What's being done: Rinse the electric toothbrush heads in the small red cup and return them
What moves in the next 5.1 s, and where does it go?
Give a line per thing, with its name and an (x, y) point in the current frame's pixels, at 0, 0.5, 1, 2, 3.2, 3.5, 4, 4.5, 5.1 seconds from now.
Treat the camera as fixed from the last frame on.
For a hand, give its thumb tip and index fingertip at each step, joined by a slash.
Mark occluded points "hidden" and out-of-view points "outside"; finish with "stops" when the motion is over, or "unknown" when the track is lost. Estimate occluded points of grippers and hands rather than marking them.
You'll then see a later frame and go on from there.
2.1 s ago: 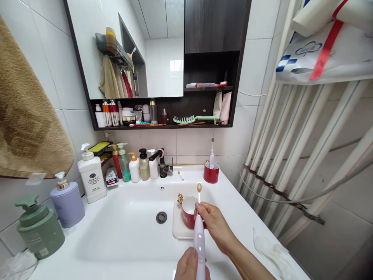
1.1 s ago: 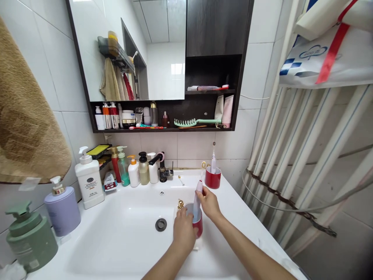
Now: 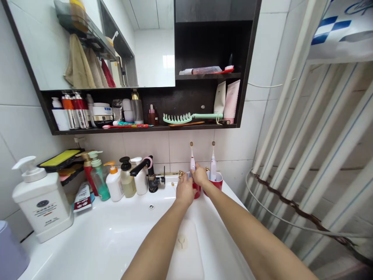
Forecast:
Hello Kitty electric toothbrush: (213, 169) (213, 169) (213, 169) (213, 169) (184, 215) (178, 240) outside outside outside
red cup with gold handle: (216, 182) (216, 182) (216, 182) hidden (188, 254) (189, 253) (183, 253) stops
gray-backed toothbrush head: (213, 149) (213, 149) (213, 149) (213, 149) (180, 175) (161, 173) (193, 226) (194, 236) (198, 240)
right hand: (192, 169)/(191, 165) (195, 194)/(194, 182) (207, 239)/(214, 197) unknown

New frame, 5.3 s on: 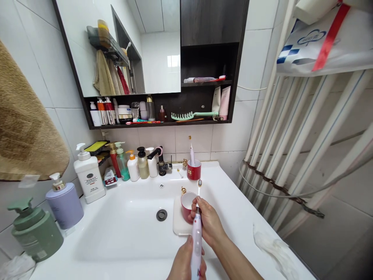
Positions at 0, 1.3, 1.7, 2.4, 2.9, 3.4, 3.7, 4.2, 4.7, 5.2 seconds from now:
Hello Kitty electric toothbrush: (197, 246) hidden (179, 227) (198, 248) (194, 248) (194, 248) (193, 248) (192, 248) (192, 249) (196, 206)
gray-backed toothbrush head: (199, 190) (178, 171) (176, 175) stops
yellow-bristled toothbrush head: (180, 173) (180, 173) (184, 179) (200, 194) (196, 194) (196, 196) (194, 197) (193, 197) (193, 196) (209, 165)
right hand: (199, 195)/(196, 202) (177, 173)/(179, 171) (180, 180)/(181, 185) (198, 199)/(201, 207) (194, 201)/(196, 210) (193, 203)/(195, 214) (192, 204)/(195, 216) (190, 206)/(196, 219) (191, 205)/(195, 219) (200, 188)/(197, 189)

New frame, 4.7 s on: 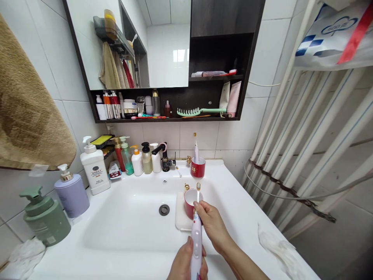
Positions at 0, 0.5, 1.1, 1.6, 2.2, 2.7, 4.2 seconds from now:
pink and blue electric toothbrush: (196, 154) (196, 154) (196, 154) (196, 154) (196, 154) (191, 188) (196, 236)
Hello Kitty electric toothbrush: (197, 245) (201, 203) (201, 187) (221, 161) (219, 156) stops
red cup with gold handle: (198, 167) (198, 167) (198, 167) (198, 167) (201, 167) (196, 205) (190, 204)
red cup with gold handle: (191, 204) (192, 201) (202, 204) (222, 176) (217, 168) stops
yellow-bristled toothbrush head: (195, 138) (195, 138) (195, 138) (195, 138) (195, 138) (189, 163) (196, 184)
yellow-bristled toothbrush head: (198, 193) (216, 162) (203, 162) (222, 141) stops
left hand: (189, 236)/(205, 254) (189, 202)/(197, 210) (201, 203)/(202, 200) (221, 175)/(221, 172) (203, 168)/(203, 163) (194, 207)/(197, 196) (188, 226)/(201, 241)
right hand: (196, 202)/(199, 216) (206, 185)/(202, 186) (202, 178)/(198, 179) (221, 157)/(218, 157) (221, 152)/(221, 148) (192, 181)/(191, 177) (195, 192)/(192, 196)

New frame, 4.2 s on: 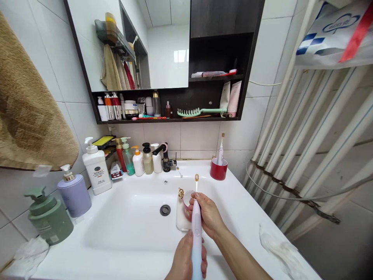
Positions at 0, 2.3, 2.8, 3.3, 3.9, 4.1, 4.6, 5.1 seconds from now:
yellow-bristled toothbrush head: (196, 185) (179, 170) (184, 170) stops
gray-backed toothbrush head: (180, 172) hidden (195, 178) (205, 186) (203, 186) (202, 187) (200, 189) (198, 188)
right hand: (196, 193)/(193, 197) (179, 169)/(180, 169) (191, 180)/(191, 186) (202, 189)/(205, 196) (200, 191)/(203, 201) (199, 193)/(203, 203) (197, 196)/(202, 206) (195, 195)/(200, 207)

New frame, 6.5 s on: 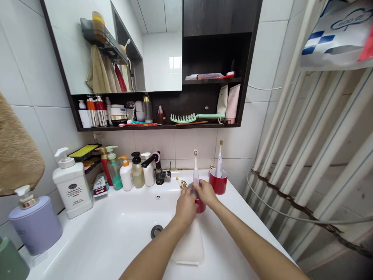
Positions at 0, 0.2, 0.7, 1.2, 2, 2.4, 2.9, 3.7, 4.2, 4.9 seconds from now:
pink and blue electric toothbrush: (196, 180) (198, 169) (197, 164) stops
Hello Kitty electric toothbrush: (219, 166) (219, 166) (219, 166) (219, 166) (219, 166) (219, 166) (207, 206) (184, 222) (199, 248) (201, 247)
red cup with gold handle: (198, 202) (199, 187) (199, 179) stops
red cup with gold handle: (218, 181) (218, 181) (218, 181) (218, 181) (218, 181) (217, 183) (207, 228) (191, 239) (188, 221) (188, 221)
gray-backed toothbrush head: (196, 158) (198, 149) stops
yellow-bristled toothbrush head: (221, 147) (221, 147) (221, 147) (221, 147) (221, 147) (221, 147) (205, 172) (164, 167) (199, 191) (206, 190)
left hand: (196, 205)/(198, 200) (199, 188)/(199, 186) (200, 178)/(198, 172) (203, 170)/(187, 149) (185, 180)/(199, 204) (198, 226)/(199, 237) (201, 208)/(196, 199) (177, 198)/(178, 194) (196, 219)/(206, 227) (197, 221)/(207, 240)
right hand: (194, 183)/(194, 185) (196, 170)/(195, 172) (196, 165)/(196, 164) (209, 172)/(219, 151) (207, 176)/(207, 190) (218, 183)/(219, 181) (210, 230)/(209, 227) (198, 242)/(192, 232) (201, 200)/(197, 206) (205, 199)/(203, 203)

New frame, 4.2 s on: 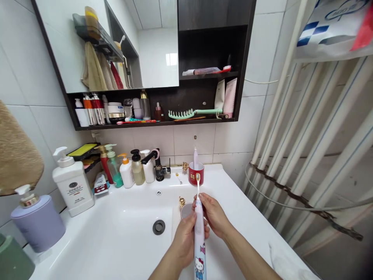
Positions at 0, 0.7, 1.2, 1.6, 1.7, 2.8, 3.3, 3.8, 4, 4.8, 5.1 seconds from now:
Hello Kitty electric toothbrush: (199, 237) (201, 236) (202, 237) (202, 236) (202, 237) (201, 238) (202, 239) (194, 235) (186, 229) (190, 218) (199, 230)
yellow-bristled toothbrush head: (198, 184) (205, 183) (206, 184) (206, 184) (206, 184) (207, 185) (207, 185) (205, 183) (184, 178) (179, 178) (203, 181)
left hand: (196, 210)/(206, 218) (197, 212)/(208, 230) (197, 211)/(206, 228) (197, 213)/(207, 229) (198, 213)/(208, 230) (198, 213)/(209, 231) (198, 214)/(208, 230) (190, 208)/(201, 225) (179, 201)/(189, 216) (178, 201)/(193, 213) (189, 209)/(203, 226)
right hand: (201, 192)/(196, 198) (205, 191)/(202, 195) (205, 192)/(203, 196) (205, 192)/(203, 196) (205, 192)/(203, 196) (205, 193)/(204, 197) (205, 193)/(204, 197) (204, 189)/(203, 191) (184, 184)/(184, 185) (178, 177)/(179, 178) (198, 184)/(197, 188)

